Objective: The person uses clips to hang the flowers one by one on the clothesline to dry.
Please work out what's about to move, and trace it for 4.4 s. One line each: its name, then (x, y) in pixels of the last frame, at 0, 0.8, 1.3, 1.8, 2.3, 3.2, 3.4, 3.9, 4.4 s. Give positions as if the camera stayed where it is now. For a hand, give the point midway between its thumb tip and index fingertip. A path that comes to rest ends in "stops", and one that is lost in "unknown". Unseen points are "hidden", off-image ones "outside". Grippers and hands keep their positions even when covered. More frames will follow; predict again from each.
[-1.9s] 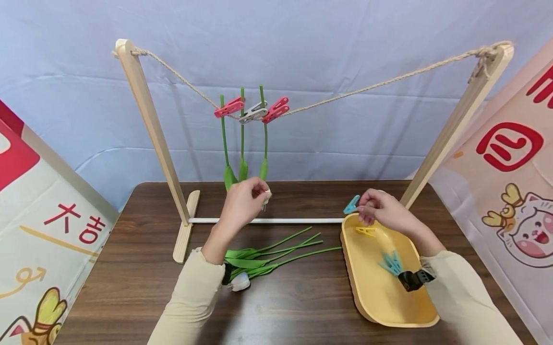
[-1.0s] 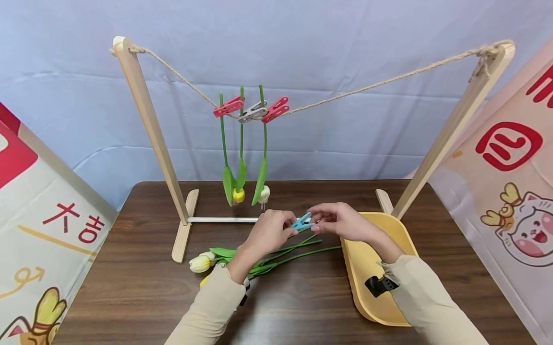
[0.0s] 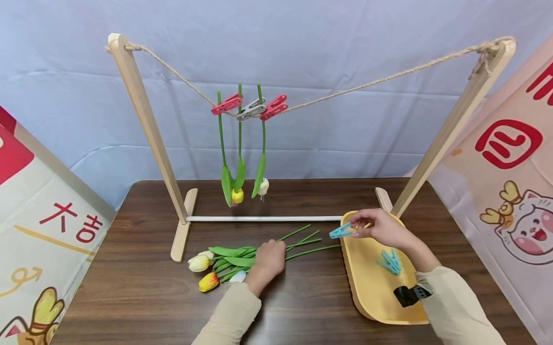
light blue clothespin: (341, 231) (359, 224) (360, 219) (350, 197) (328, 145) (300, 101) (297, 105) stops
pale blue-white tulip: (282, 259) (276, 240) (273, 175) (279, 148) stops
left hand: (287, 256) (271, 243) (278, 183) (283, 158) (287, 153) (286, 152) (285, 152) (284, 152) (280, 153)
right hand: (358, 229) (375, 222) (376, 217) (367, 195) (347, 143) (319, 94) (315, 97) (310, 100) (335, 120)

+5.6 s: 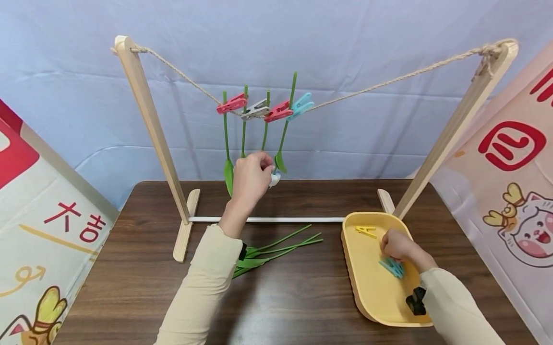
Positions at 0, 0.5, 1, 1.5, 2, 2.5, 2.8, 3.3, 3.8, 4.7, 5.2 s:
light blue clothespin: (395, 265) (397, 270) (378, 244) (355, 213) (320, 217) (311, 217) (310, 217) (326, 216) (334, 220) (350, 207) (358, 191)
cream-yellow tulip: (258, 250) (258, 250) (258, 250) (258, 250) (258, 250) (258, 250) (258, 250) (258, 250) (264, 248) (275, 217) (295, 181)
left hand: (280, 165) (277, 170) (274, 175) (304, 205) (317, 220) (306, 217) (304, 219) (273, 232) (269, 236) (276, 214) (297, 181)

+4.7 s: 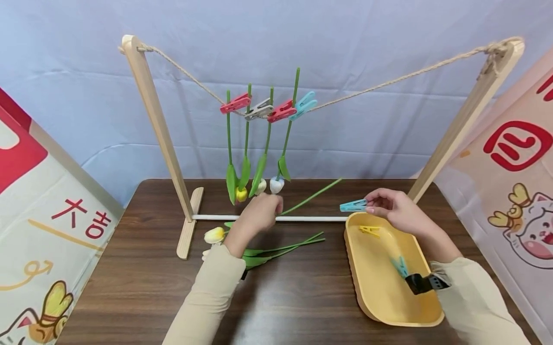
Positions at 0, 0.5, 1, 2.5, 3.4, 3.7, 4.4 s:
light blue clothespin: (353, 206) (361, 191) (353, 163) (328, 103) stops
cream-yellow tulip: (278, 216) (298, 180) (301, 162) (301, 161) (300, 162) (305, 155) (305, 155)
left hand: (279, 213) (300, 180) (303, 162) (304, 161) (303, 159) (300, 162) (297, 164)
right hand: (371, 205) (380, 188) (374, 159) (349, 95) (353, 103) (370, 132) (383, 220)

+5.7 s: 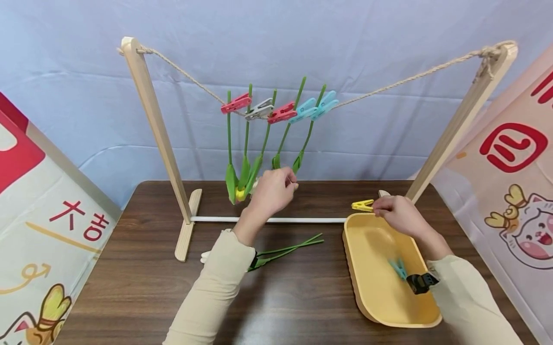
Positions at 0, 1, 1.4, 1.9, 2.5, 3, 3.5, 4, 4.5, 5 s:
yellow clothespin: (363, 205) (319, 212) (315, 219) (320, 217) (340, 217) (351, 217) (356, 216) (358, 209) (359, 189) (363, 132)
pale pinkish-white tulip: (266, 253) (266, 253) (266, 253) (266, 253) (266, 253) (270, 248) (273, 218) (300, 182) (309, 162) (315, 157)
left hand: (303, 185) (316, 215) (312, 221) (303, 222) (273, 241) (271, 241) (270, 220) (295, 189) (314, 165) (320, 161)
right hand: (379, 211) (336, 211) (333, 219) (338, 217) (358, 217) (369, 217) (374, 216) (377, 209) (378, 188) (384, 132)

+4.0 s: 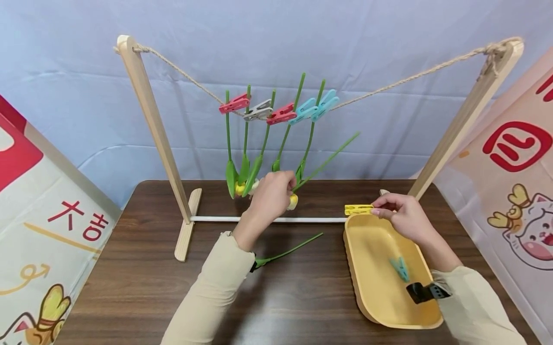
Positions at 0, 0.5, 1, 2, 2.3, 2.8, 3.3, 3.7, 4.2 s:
yellow clothespin: (359, 210) (360, 189) (364, 132) (349, 101) (345, 108) stops
pale pinkish-white tulip: (299, 185) (309, 164) (315, 158) (316, 157) (318, 158) (319, 159) (324, 152) (325, 146) (325, 146)
left hand: (295, 189) (314, 165) (320, 161) (319, 161) (318, 165) (325, 163) (324, 163) (315, 170) (311, 173)
right hand: (378, 209) (379, 188) (386, 132) (374, 92) (366, 97) (363, 95) (377, 105) (388, 145) (389, 220)

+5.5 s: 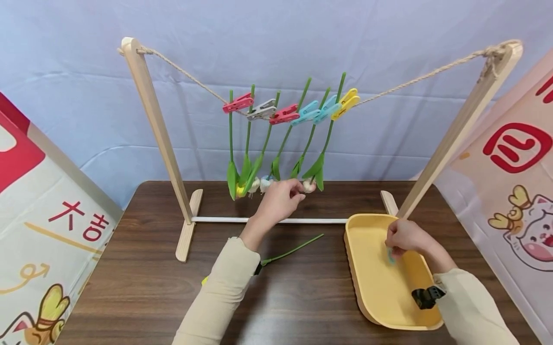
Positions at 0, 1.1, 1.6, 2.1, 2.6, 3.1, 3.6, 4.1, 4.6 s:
light blue clothespin: (391, 253) (329, 220) (335, 216) (355, 220) (366, 222) (371, 222) (373, 220) (376, 203) (374, 153)
yellow-orange tulip: (269, 261) (269, 261) (269, 261) (270, 260) (273, 254) (294, 222) (318, 183) (328, 167) (335, 161)
left hand: (311, 194) (325, 226) (309, 230) (279, 257) (274, 253) (294, 223) (322, 185) (335, 170) (341, 164)
right hand: (395, 244) (346, 219) (351, 214) (371, 218) (383, 220) (388, 219) (391, 217) (393, 201) (393, 151)

